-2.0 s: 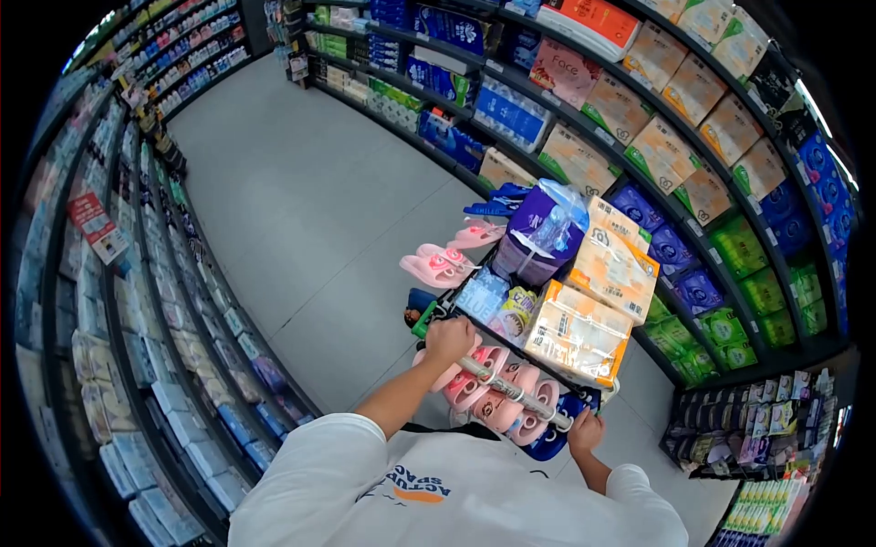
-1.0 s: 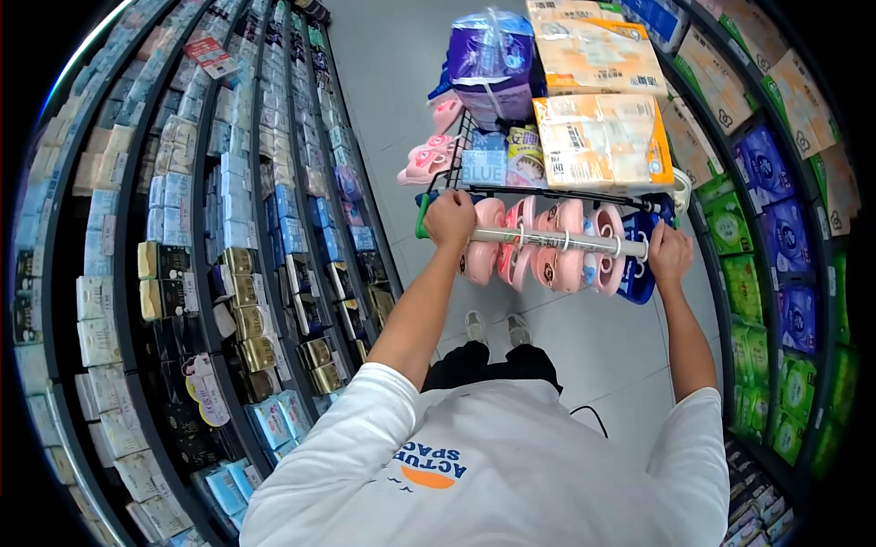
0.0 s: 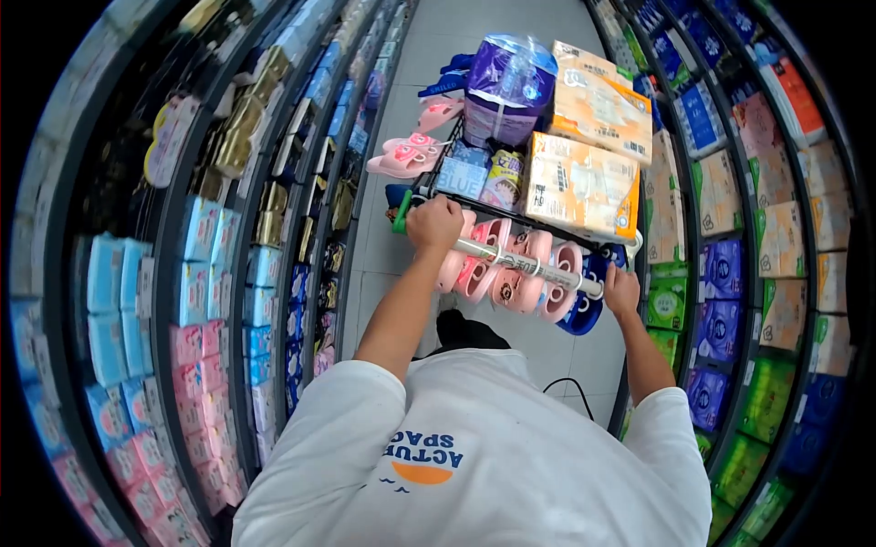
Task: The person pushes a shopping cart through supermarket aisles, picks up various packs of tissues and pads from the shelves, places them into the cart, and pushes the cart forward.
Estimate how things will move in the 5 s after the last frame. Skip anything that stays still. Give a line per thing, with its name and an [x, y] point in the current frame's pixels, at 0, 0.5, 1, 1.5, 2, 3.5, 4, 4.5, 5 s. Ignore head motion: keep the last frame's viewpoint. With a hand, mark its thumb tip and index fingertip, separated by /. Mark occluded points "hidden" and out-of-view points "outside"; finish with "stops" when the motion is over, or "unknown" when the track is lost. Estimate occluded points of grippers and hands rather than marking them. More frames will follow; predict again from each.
loaded shopping cart: [523, 185] [490, 271] [496, 320] [490, 395] [458, 441] hidden hidden hidden outside
left hand: [448, 200]/[443, 209] [420, 301]/[416, 306] [406, 351]/[402, 351] [395, 418]/[391, 415] [392, 459]/[389, 455] unknown
right hand: [611, 265]/[610, 278] [594, 334]/[593, 342] [586, 380]/[583, 385] [572, 440]/[569, 440] [552, 465]/[554, 460] unknown

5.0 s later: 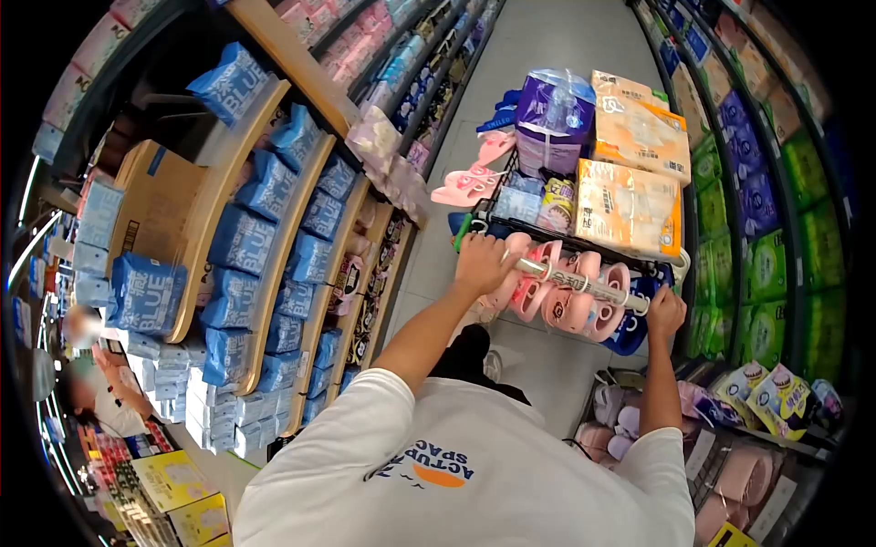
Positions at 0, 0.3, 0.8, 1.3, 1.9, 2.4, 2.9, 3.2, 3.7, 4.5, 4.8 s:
loaded shopping cart: [572, 208] [576, 225] [550, 253] [512, 303] [466, 341] [452, 354] [451, 351] [448, 349] [465, 345] [503, 312] [539, 308]
left hand: [517, 256]/[500, 251] [506, 265]/[491, 266] [479, 299]/[466, 297] [443, 365]/[434, 353] [404, 412]/[394, 400] [393, 425]/[385, 412] [393, 420]/[385, 407] [390, 417]/[381, 405] [399, 375]/[389, 376] [422, 345]/[412, 338] [436, 335]/[425, 331]
right hand: [666, 283]/[662, 295] [659, 303]/[653, 315] [638, 343]/[634, 352] [615, 385]/[612, 392] [586, 425]/[590, 423] [575, 438]/[577, 440] [574, 437]/[577, 436] [566, 437]/[570, 436] [562, 436]/[559, 440] [588, 409]/[582, 417] [603, 396]/[597, 405]

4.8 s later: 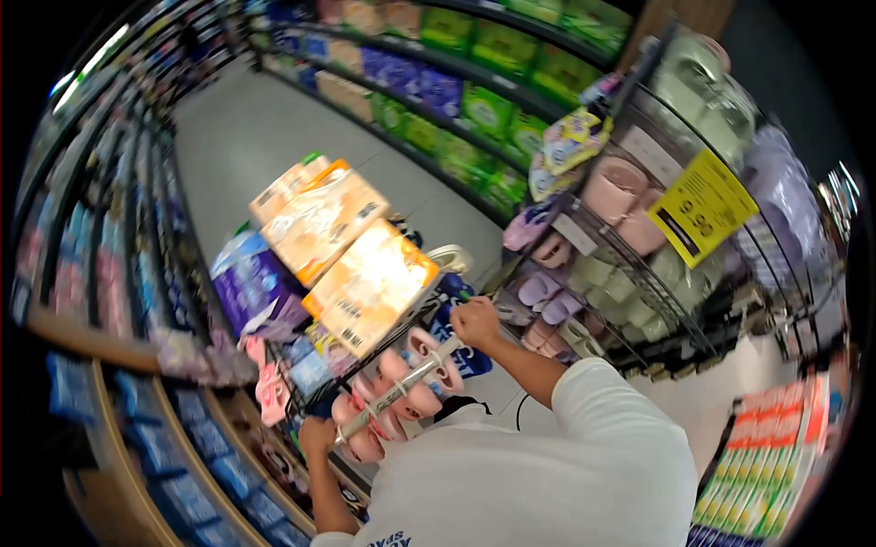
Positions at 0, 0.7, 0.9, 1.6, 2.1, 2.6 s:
loaded shopping cart: [349, 328] [346, 289] [332, 283] [284, 255] [305, 231] [306, 212]
left hand: [331, 421]/[325, 428] [320, 386]/[315, 391] [309, 372]/[306, 381] [265, 327]/[267, 336] [256, 311]/[255, 318] [254, 284]/[252, 289]
right hand: [453, 312]/[461, 321] [432, 267]/[440, 275] [419, 255]/[427, 262] [374, 219]/[384, 227] [373, 227]/[381, 234] [374, 216]/[380, 224]

